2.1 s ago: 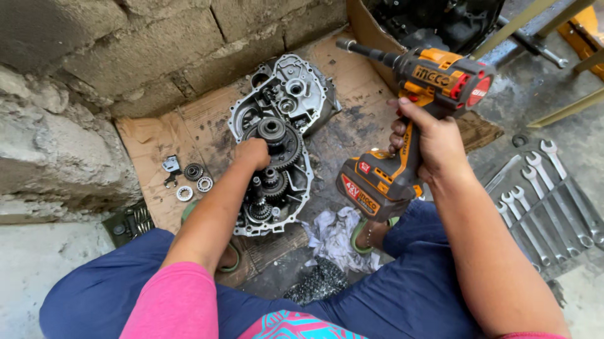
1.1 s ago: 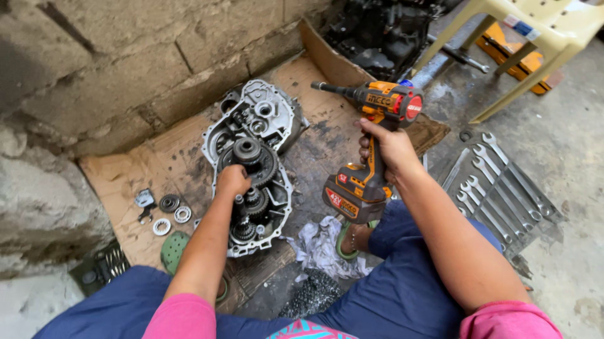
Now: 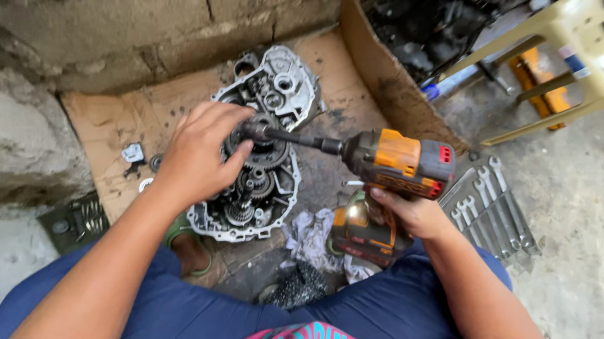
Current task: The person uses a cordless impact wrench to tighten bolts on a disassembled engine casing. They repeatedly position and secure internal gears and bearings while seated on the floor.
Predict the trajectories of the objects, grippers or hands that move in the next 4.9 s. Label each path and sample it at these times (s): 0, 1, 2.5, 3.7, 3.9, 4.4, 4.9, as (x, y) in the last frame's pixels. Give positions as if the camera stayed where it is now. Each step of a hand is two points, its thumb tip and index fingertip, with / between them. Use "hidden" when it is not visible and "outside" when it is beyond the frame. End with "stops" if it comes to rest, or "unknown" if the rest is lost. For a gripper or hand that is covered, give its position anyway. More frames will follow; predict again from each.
orange and black cordless impact wrench: (389, 181) (388, 187) (405, 172) (403, 148) (389, 151) (386, 147) (381, 157)
left hand: (248, 144)/(249, 115) (210, 163)/(206, 149) (185, 157)/(177, 143) (158, 155)/(154, 150) (167, 138)/(162, 133) (174, 125)/(169, 113) (100, 135)/(91, 125)
right hand: (373, 193)/(372, 187) (371, 194)/(374, 177) (391, 167)/(394, 160) (393, 139)/(393, 138) (378, 143)/(382, 141) (369, 146)/(378, 141) (365, 155)/(381, 141)

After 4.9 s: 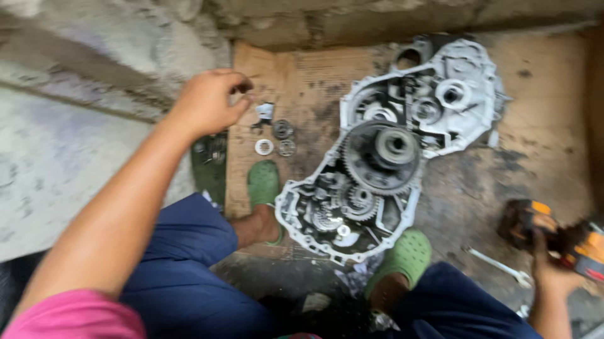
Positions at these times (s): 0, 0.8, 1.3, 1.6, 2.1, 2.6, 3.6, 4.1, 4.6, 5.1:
orange and black cordless impact wrench: (562, 243) (588, 242) stops
left hand: (248, 100)/(245, 88) (223, 162)/(217, 162) (228, 164)/(220, 168) (227, 169)/(214, 169) (234, 165)/(224, 170) (225, 122)/(227, 127) (391, 191)/(387, 181) (337, 170)/(332, 159) (318, 172)/(307, 171) (325, 174)/(310, 179)
right hand: (532, 225)/(575, 220) (495, 260)/(522, 256) (491, 297)/(520, 289) (484, 298)/(507, 289) (493, 287)/(508, 277) (520, 201)/(520, 186) (482, 152)/(486, 145) (471, 152)/(475, 148) (468, 150)/(481, 153) (463, 145)/(481, 156)

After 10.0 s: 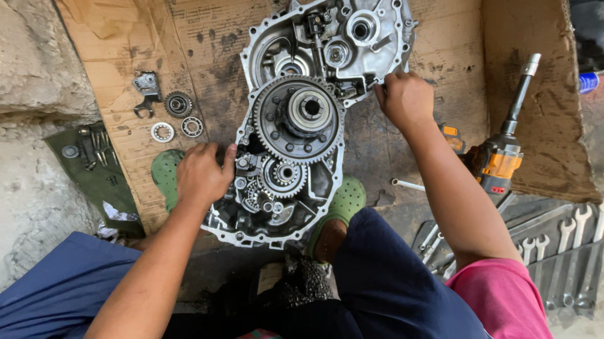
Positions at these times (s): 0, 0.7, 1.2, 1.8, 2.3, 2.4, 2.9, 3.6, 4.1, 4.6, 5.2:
left hand: (233, 146)/(218, 154) (233, 148)/(217, 155) (232, 147)/(217, 156) (233, 147)/(216, 156) (232, 145)/(216, 154) (232, 145)/(215, 155) (232, 145)/(216, 153) (231, 146)/(215, 155) (232, 144)/(216, 152) (233, 146)/(216, 156) (252, 102)/(239, 86)
right hand: (374, 85)/(389, 86) (372, 80)/(394, 92) (378, 86)/(390, 84) (379, 88)/(387, 85) (375, 83)/(389, 85) (376, 84)/(386, 83) (377, 88)/(389, 82) (382, 91)/(375, 82) (374, 78)/(384, 79) (381, 92)/(373, 79) (388, 92)/(389, 79)

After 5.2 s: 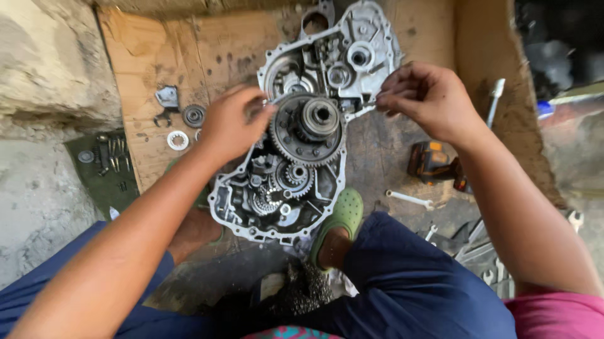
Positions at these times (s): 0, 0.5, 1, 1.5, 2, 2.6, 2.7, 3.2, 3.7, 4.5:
orange and black cordless impact wrench: (453, 169) (453, 169) (453, 169) (470, 166) (463, 144) (531, 205) (536, 210) (546, 199) (445, 177) (416, 176)
steel bolt: (382, 97) (71, 15) hidden hidden hidden hidden hidden hidden hidden hidden
left hand: (275, 109)/(264, 97) (66, 51)/(74, 42) (117, 194)/(113, 200) (112, 189)/(102, 193) (74, 153)/(63, 151) (288, 152)/(279, 134) (285, 150)/(278, 137) (284, 149)/(276, 135) (302, 132)/(302, 127) (335, 107)/(338, 97)
right hand: (388, 105)/(389, 95) (345, 82)/(332, 45) (483, 237)/(497, 222) (448, 164)/(471, 158) (448, 130)/(459, 128) (503, 203)/(504, 200) (506, 206)/(503, 205) (520, 207)/(532, 191) (420, 187)/(418, 165) (390, 169)/(387, 173)

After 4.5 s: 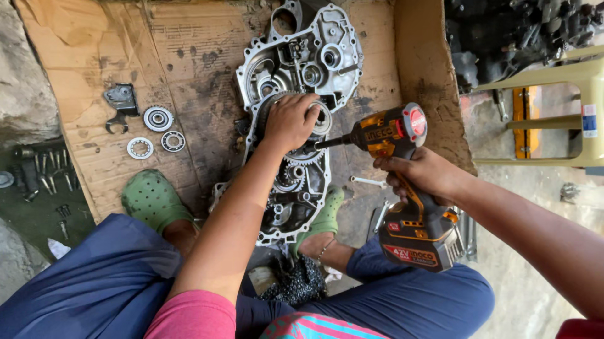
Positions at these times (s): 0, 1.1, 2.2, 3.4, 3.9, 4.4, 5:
orange and black cordless impact wrench: (404, 169) (396, 173) (397, 176) (400, 183) (424, 184) (419, 176) (408, 163)
left hand: (317, 107)/(316, 97) (320, 108)/(322, 106) (318, 111)/(320, 112) (320, 111)/(322, 111) (317, 109)/(318, 109) (311, 98)/(313, 98) (310, 99)/(311, 99)
right hand: (382, 165)/(377, 168) (372, 177)/(378, 178) (376, 178)/(381, 179) (383, 174)/(373, 181) (413, 175)/(399, 179) (396, 162)/(385, 167) (384, 154)/(381, 160)

